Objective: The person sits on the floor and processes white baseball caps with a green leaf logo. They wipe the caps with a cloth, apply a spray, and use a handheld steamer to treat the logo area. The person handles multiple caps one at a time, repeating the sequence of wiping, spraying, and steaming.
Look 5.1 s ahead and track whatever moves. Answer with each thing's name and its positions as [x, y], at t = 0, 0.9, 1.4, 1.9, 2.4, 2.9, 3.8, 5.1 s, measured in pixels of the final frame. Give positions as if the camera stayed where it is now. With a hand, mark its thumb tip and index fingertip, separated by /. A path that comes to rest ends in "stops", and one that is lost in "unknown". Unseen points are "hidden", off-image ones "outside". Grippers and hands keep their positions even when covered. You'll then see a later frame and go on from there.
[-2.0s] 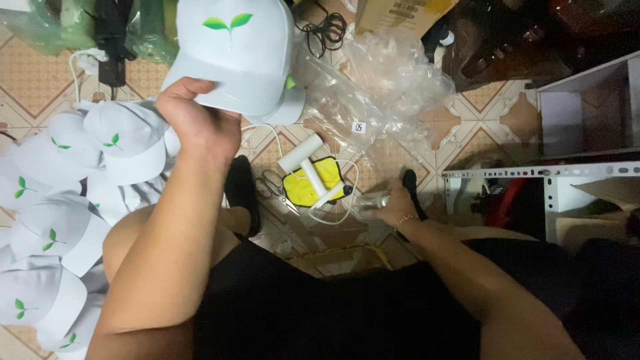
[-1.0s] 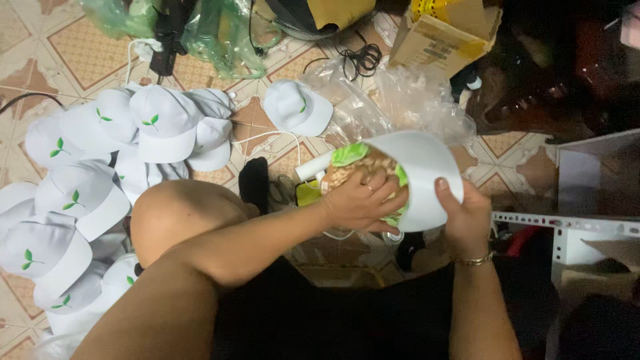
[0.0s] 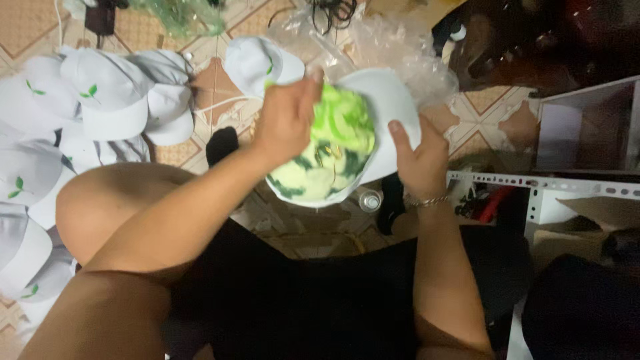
white cap with green leaf logo: [362, 135] [417, 86] [382, 100] [402, 133] [382, 142] [388, 151] [403, 221] [343, 199]
watermelon plush ball: [315, 170] [498, 216] stops
brown and green patterned cloth: [330, 115] [331, 94] stops
cardboard strip with green print: hidden hidden hidden hidden hidden [187, 231] [365, 322] [314, 320]
plain cardboard strips: hidden hidden hidden hidden hidden [205, 228] [345, 289] [313, 295]
left hand: [316, 80]/[313, 106] [188, 67]/[186, 76] [131, 286]/[134, 284] [190, 257]/[147, 295] [206, 248]/[176, 275] [199, 230]/[191, 230] outside/[370, 314] [307, 263]/[307, 235]
right hand: [394, 124]/[398, 116] [445, 107]/[444, 92] [427, 124]/[429, 118] [442, 164]/[445, 163] [409, 159]/[414, 151] [428, 174]/[428, 170] [415, 302]/[412, 276] [332, 313]/[325, 292]

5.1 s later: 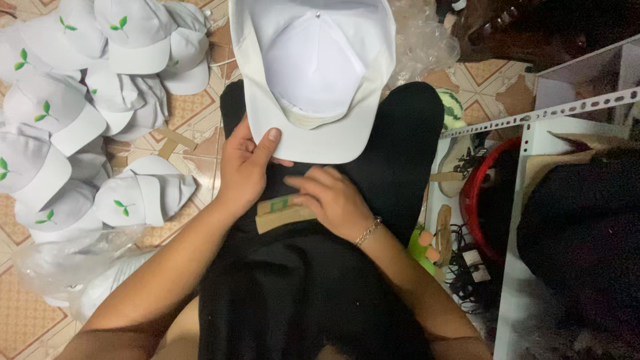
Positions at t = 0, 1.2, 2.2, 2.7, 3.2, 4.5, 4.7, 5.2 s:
white cap with green leaf logo: [312, 72] [384, 159] [362, 180] [369, 176] [360, 169] [332, 156] [332, 157] [319, 164]
cardboard strip with green print: [280, 205] [397, 138] [346, 189] [337, 192] [335, 181] [329, 175] [326, 166] hidden
left hand: [275, 130]/[279, 112] [326, 176]/[328, 173] [312, 191]/[302, 171] [322, 202]/[311, 159] [325, 183]/[307, 155] [305, 131]/[288, 125] [280, 126]/[284, 94] [277, 162]/[308, 150]
right hand: [297, 200]/[293, 181] [411, 163]/[410, 123] [344, 191]/[345, 183] [337, 198]/[335, 192] [337, 211]/[348, 194] [372, 160]/[403, 138] [388, 152]/[403, 123] [381, 170]/[365, 167]

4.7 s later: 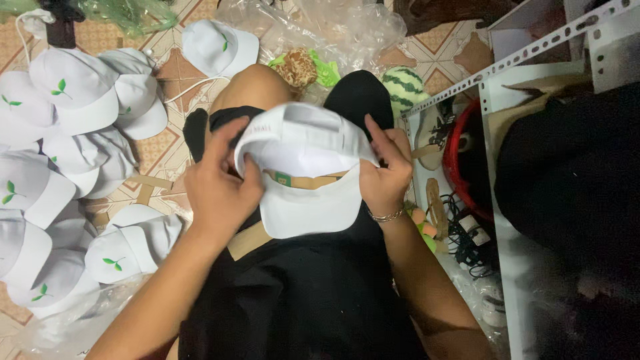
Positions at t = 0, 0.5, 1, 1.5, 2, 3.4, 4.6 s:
white cap with green leaf logo: [308, 170] [298, 180] [301, 182] [298, 183] [263, 150] [18, 109] [18, 109]
white cap with green leaf logo: [218, 48] [218, 48] [218, 48] [218, 48] [218, 48] [218, 48] [207, 62]
plain cardboard strips: [248, 241] [248, 241] [248, 241] [248, 241] [248, 241] [224, 197] hidden
left hand: [247, 157]/[241, 125] [255, 191]/[281, 172] [288, 201]/[288, 170] [331, 244]/[306, 177] [227, 215]/[253, 163] [16, 161]/[36, 158] outside
right hand: [362, 148]/[368, 117] [359, 168]/[343, 171] [306, 224]/[304, 195] [346, 185]/[360, 157] [363, 148]/[357, 114] [240, 193]/[244, 189] [217, 54]/[221, 54]

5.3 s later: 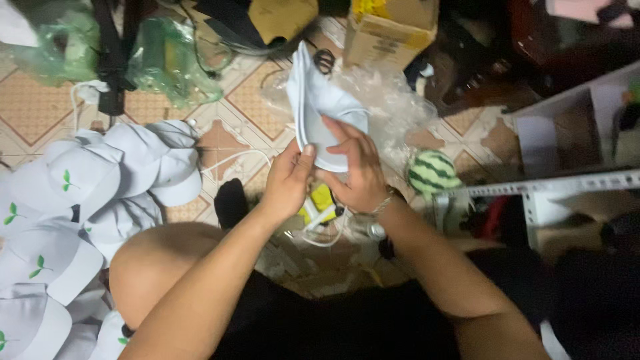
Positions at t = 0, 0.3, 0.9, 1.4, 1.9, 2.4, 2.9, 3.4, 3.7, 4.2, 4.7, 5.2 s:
white cap with green leaf logo: [312, 135] [336, 141] [333, 158] [340, 156] [346, 118] [361, 116] [355, 309] [328, 322] [328, 318] [213, 143] [238, 128] [262, 129]
white cap with green leaf logo: [325, 98] [381, 99] [379, 161] [365, 161] stops
watermelon plush ball: [432, 172] [432, 172] [432, 172] [432, 172] [444, 147] [454, 83] [405, 274] [368, 287] [355, 280] [225, 107] [241, 103] [264, 108]
brown and green patterned cloth: [338, 127] [338, 127] [338, 127] [338, 127] [338, 127] [338, 127] [338, 127] [338, 127] [338, 127] [338, 127] [317, 141] [329, 134]
left hand: [315, 145]/[323, 143] [321, 144]/[320, 148] [319, 148]/[314, 147] [317, 139]/[296, 138] [321, 124]/[295, 125] [336, 114]/[321, 99] [331, 308]/[324, 278] [303, 331]/[295, 305] [307, 327]/[303, 301] [191, 179]/[164, 152] [224, 143]/[207, 133] [242, 140]/[226, 125]
right hand: [321, 165]/[336, 143] [383, 155]/[417, 126] [339, 150]/[348, 131] [356, 158]/[356, 145] [419, 160]/[452, 135] [456, 106]/[482, 70] [438, 326]/[451, 288] [416, 354]/[416, 352] [383, 299]/[374, 306] [424, 189]/[432, 164] [320, 143]/[307, 121] [340, 126]/[344, 122]

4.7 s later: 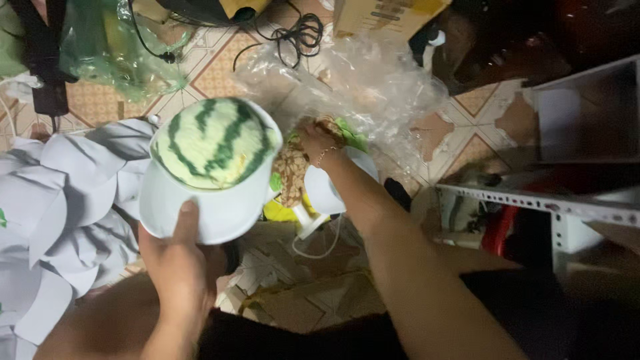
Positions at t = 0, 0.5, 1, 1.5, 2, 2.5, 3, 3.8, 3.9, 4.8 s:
white cap with green leaf logo: [208, 180] [237, 181] [347, 328] outside outside outside outside outside outside outside
watermelon plush ball: [213, 142] [240, 149] [398, 336] [400, 347] [402, 356] outside outside outside [417, 355] outside
brown and green patterned cloth: [310, 152] [323, 149] outside outside [386, 340] outside outside [377, 333] [371, 324] [362, 289]
left hand: [190, 206]/[170, 190] [212, 200]/[192, 180] [312, 338]/[307, 300] outside outside outside outside outside outside outside
right hand: [312, 157]/[298, 133] [334, 145]/[338, 139] outside outside outside/[345, 356] outside outside/[325, 359] outside outside outside

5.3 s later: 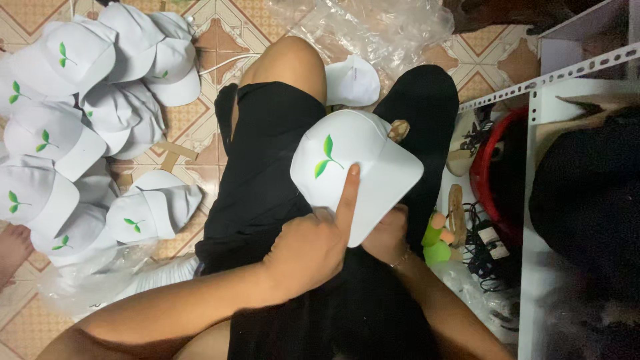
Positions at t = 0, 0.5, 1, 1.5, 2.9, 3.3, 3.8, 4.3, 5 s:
white cap with green leaf logo: [352, 172] [345, 168] [337, 164] [355, 167] outside outside outside outside outside
brown and green patterned cloth: [398, 131] [392, 125] [388, 124] [418, 171] outside outside outside hidden hidden
white handheld steamer: hidden hidden hidden hidden [279, 102] [300, 77] outside [407, 1] [398, 2]
left hand: [333, 235]/[349, 169] [328, 237]/[348, 173] [324, 235]/[346, 170] [299, 211]/[319, 180] outside outside outside outside outside
right hand: [347, 213]/[356, 203] [325, 195]/[332, 178] [329, 185]/[338, 183] [389, 195]/[368, 166] [278, 111]/[291, 101] [282, 72]/[294, 67] outside/[401, 15] outside outside/[367, 16]

